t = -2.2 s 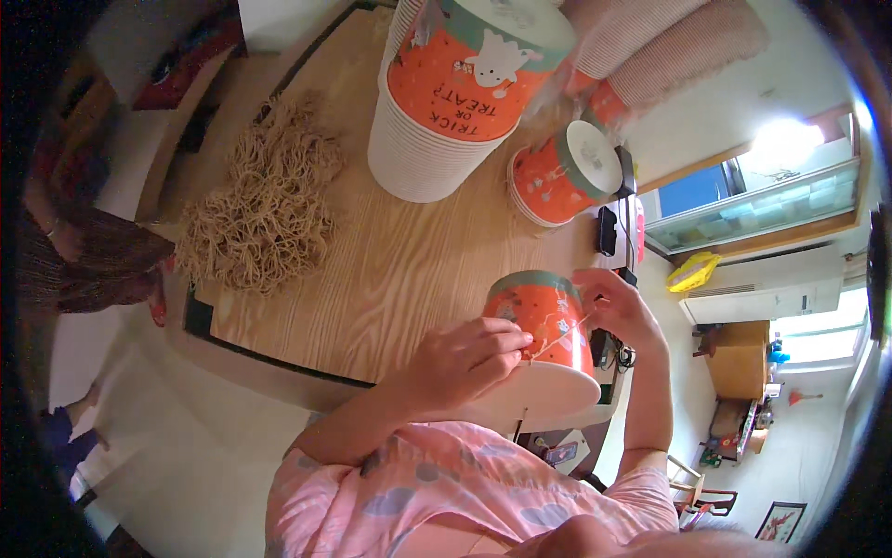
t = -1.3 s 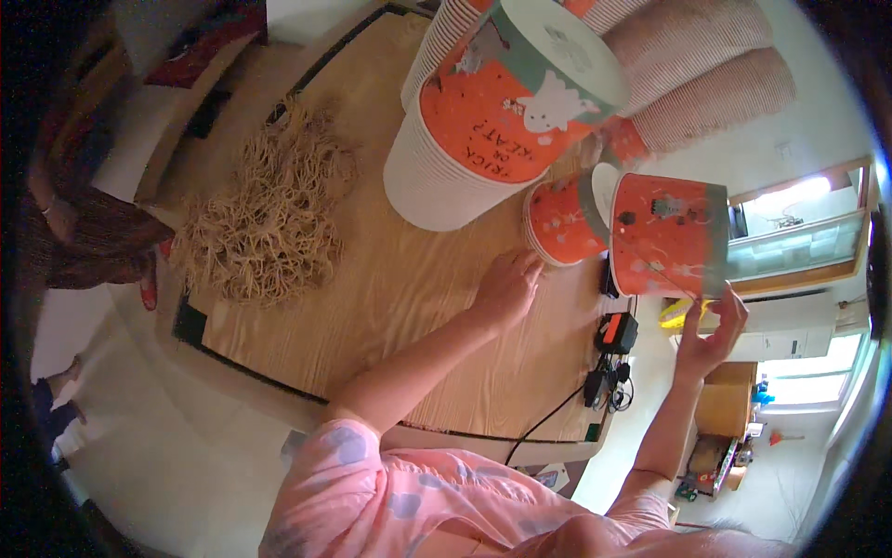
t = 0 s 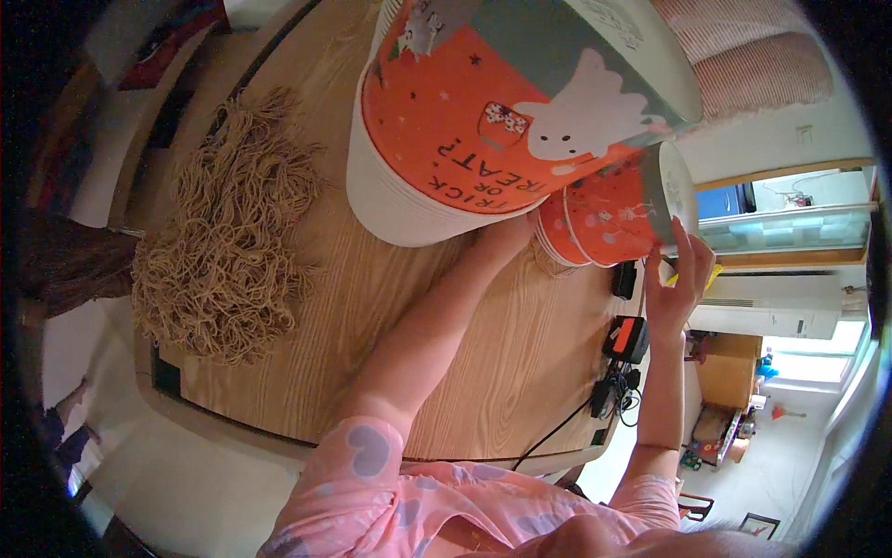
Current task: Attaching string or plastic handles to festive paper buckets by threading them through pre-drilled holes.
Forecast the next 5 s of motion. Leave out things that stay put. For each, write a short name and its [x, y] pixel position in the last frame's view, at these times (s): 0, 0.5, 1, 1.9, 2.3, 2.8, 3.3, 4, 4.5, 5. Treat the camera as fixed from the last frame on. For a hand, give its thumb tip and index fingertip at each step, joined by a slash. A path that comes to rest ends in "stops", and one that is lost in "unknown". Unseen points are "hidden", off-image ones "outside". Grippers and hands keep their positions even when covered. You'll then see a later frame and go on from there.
orange Halloween paper bucket with string handle: [627, 206] [613, 212] stops
left hand: [537, 198]/[534, 188] [540, 194]/[535, 181] [542, 194]/[536, 177] [532, 184]/[527, 159] [522, 195]/[521, 193] [533, 205]/[529, 197] [530, 201]/[529, 197] [523, 199]/[521, 192] [529, 214]/[527, 205] [519, 224]/[508, 221]
right hand: [660, 251]/[677, 221] [642, 247]/[654, 217] [637, 247]/[647, 219] [645, 244]/[639, 223] [647, 243]/[642, 222] [651, 245]/[646, 228] [651, 245]/[646, 227] [649, 246]/[641, 227] [651, 246]/[644, 227] [643, 242]/[642, 226]

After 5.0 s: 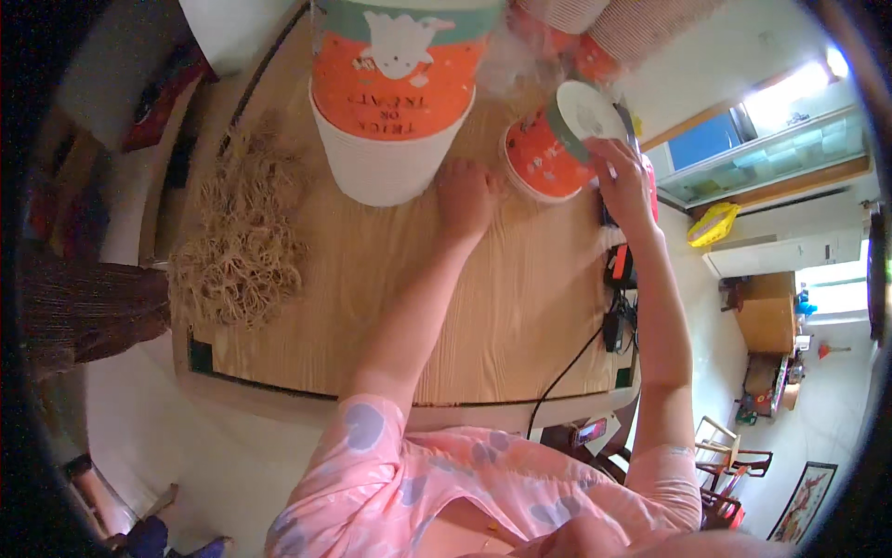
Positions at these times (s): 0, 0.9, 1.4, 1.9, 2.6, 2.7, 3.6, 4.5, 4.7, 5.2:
orange Halloween trick-or-treat paper bucket: [397, 56] [397, 56] [397, 56] [397, 56] [397, 56] [397, 56] [397, 56] [376, 49] [375, 63] [400, 60]
left hand: [488, 177]/[479, 177] [498, 196]/[504, 180] [506, 195]/[511, 179] [505, 221]/[509, 201] [555, 223]/[550, 208] [563, 230]/[561, 214] [491, 329]/[494, 306] [372, 130]/[326, 106] [375, 131]/[325, 106] [387, 122]/[330, 99]
right hand: [598, 158]/[591, 143] [591, 149]/[592, 141] [595, 148]/[592, 139] [591, 151]/[590, 142] [585, 145]/[587, 143] [581, 141]/[583, 139] [518, 236]/[525, 216] outside outside outside

